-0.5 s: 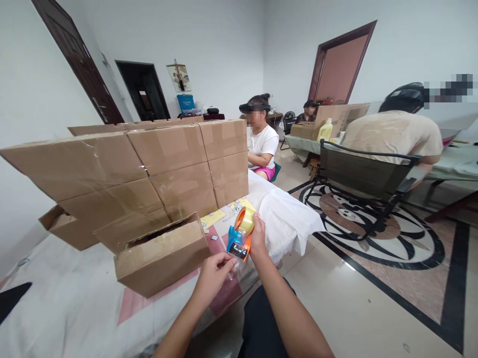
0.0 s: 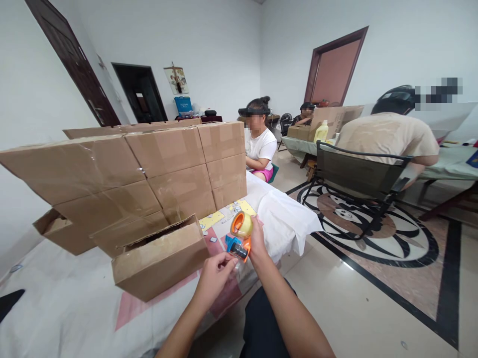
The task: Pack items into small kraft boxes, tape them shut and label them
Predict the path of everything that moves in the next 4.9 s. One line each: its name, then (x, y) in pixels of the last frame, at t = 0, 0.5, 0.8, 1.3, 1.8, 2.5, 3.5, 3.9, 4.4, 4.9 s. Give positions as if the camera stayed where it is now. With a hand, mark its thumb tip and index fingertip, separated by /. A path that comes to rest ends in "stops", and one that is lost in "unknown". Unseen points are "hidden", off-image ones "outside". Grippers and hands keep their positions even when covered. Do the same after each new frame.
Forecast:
orange and blue tape dispenser: (240, 237) (242, 232) (244, 230) (242, 226) stops
small kraft box: (160, 261) (160, 261) (160, 261) (160, 261) (160, 261) (160, 261) (160, 261) (171, 252) (177, 248) (179, 247)
strip of clear tape: (238, 263) (225, 262) (211, 248) (199, 243) (192, 243) (181, 251) (176, 240) (165, 234) (163, 238) (167, 235)
left hand: (237, 258)/(237, 267) (224, 258)/(224, 268) (210, 249)/(213, 241) (188, 247)/(197, 235) (184, 251)/(190, 237) (173, 249)/(172, 263) (162, 248)/(167, 256) (142, 247)/(145, 238) (161, 262)/(147, 231) (159, 263)/(169, 243)

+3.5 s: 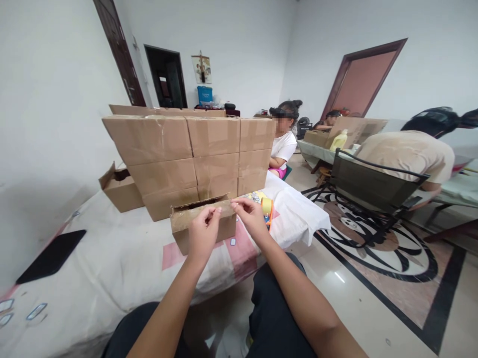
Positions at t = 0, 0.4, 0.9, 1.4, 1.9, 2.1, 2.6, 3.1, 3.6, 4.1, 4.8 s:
strip of clear tape: (226, 207) (217, 201) (205, 207) (205, 206) (206, 205) (206, 205) (206, 205) (206, 205) (206, 205) (206, 205) hidden
small blue-edged label: hidden hidden hidden hidden hidden hidden hidden hidden (259, 194) (265, 193) (268, 186)
left hand: (220, 209)/(220, 217) (203, 207)/(201, 202) (205, 224)/(195, 199) (203, 226)/(210, 212) (206, 226)/(211, 212) (209, 226)/(212, 211) (205, 225)/(212, 210) (206, 221)/(210, 205) (205, 221)/(209, 207) stops
right hand: (232, 204)/(230, 203) (227, 196)/(228, 201) (205, 200)/(206, 202) (209, 203)/(209, 205) (221, 197)/(225, 193) (241, 196)/(241, 199) (272, 190)/(270, 192) (259, 196)/(263, 199) (260, 194)/(260, 194) (266, 194)/(266, 192) (267, 185)/(267, 186)

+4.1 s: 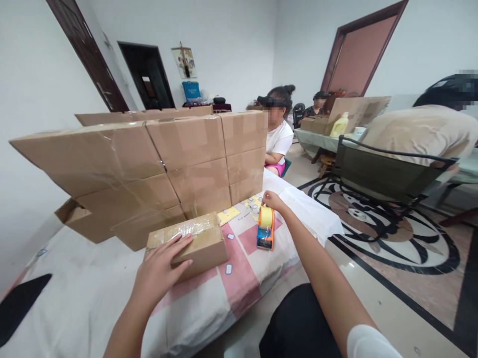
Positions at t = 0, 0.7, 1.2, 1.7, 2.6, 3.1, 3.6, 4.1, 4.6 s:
small kraft box: (187, 248) (186, 250) (184, 258) (182, 264) (183, 264) (186, 261) (185, 265) (176, 267) (175, 264)
small blue-edged label: (263, 201) (267, 194) (243, 233) (212, 284) hidden hidden hidden hidden hidden
left hand: (186, 257)/(191, 238) (186, 256)/(190, 238) (164, 249)/(171, 245) (157, 246)/(165, 245) (162, 246)/(169, 246) (167, 246)/(172, 247) (164, 249)/(167, 252) (204, 294)/(175, 272) (206, 285)/(172, 273)
right hand: (263, 202)/(264, 200) (264, 192)/(264, 193) (238, 231)/(239, 226) (215, 281)/(215, 278) (209, 280)/(216, 249) (208, 282)/(218, 256) (207, 285)/(219, 256) (204, 288)/(216, 256) (205, 289)/(213, 253)

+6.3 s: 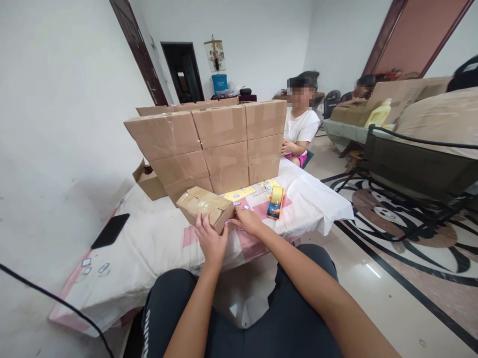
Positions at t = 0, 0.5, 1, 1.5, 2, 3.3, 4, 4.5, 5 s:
small kraft box: (205, 210) (205, 209) (205, 209) (203, 209) (208, 198) (303, 160) (296, 162) stops
left hand: (226, 223)/(207, 213) (225, 222)/(209, 212) (225, 223)/(210, 212) (228, 223)/(209, 211) (226, 213)/(207, 198) (305, 170)/(304, 156) unknown
right hand: (228, 221)/(234, 215) (229, 220)/(234, 214) (229, 219)/(234, 213) (227, 221)/(235, 214) (227, 213)/(236, 208) (319, 197)/(323, 195) (166, 204)/(171, 207) (106, 185)/(110, 183) (128, 200)/(132, 194)

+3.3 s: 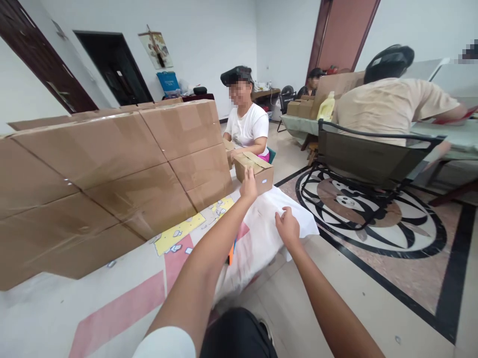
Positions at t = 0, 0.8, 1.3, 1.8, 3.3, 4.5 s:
small kraft box: (55, 231) (55, 231) (55, 231) (55, 231) (107, 293) (166, 265)
printed plastic packet: hidden outside outside outside (92, 302) outside
right hand: (278, 215)/(281, 211) (0, 314)/(10, 319) outside outside (118, 271)/(122, 271) outside

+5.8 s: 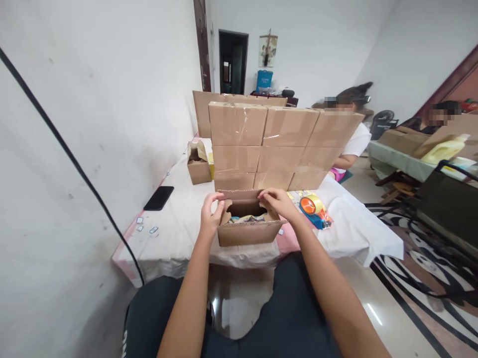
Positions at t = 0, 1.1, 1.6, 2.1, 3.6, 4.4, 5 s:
orange and blue tape dispenser: (314, 211) (314, 211) (315, 209) (311, 206) (319, 222) (327, 213) (331, 225)
strip of clear tape: hidden hidden hidden hidden hidden (318, 238) (289, 249)
left hand: (222, 201)/(223, 195) (263, 222)/(264, 214) (264, 220)/(262, 211) (265, 218)/(262, 209) (317, 223)/(314, 228) (322, 240)/(315, 246) (294, 250)/(290, 259)
right hand: (266, 194)/(261, 197) (273, 211)/(273, 199) (303, 204)/(310, 204) (316, 206)/(319, 205) (342, 214)/(325, 218) (357, 199)/(345, 202) (339, 199)/(339, 207)

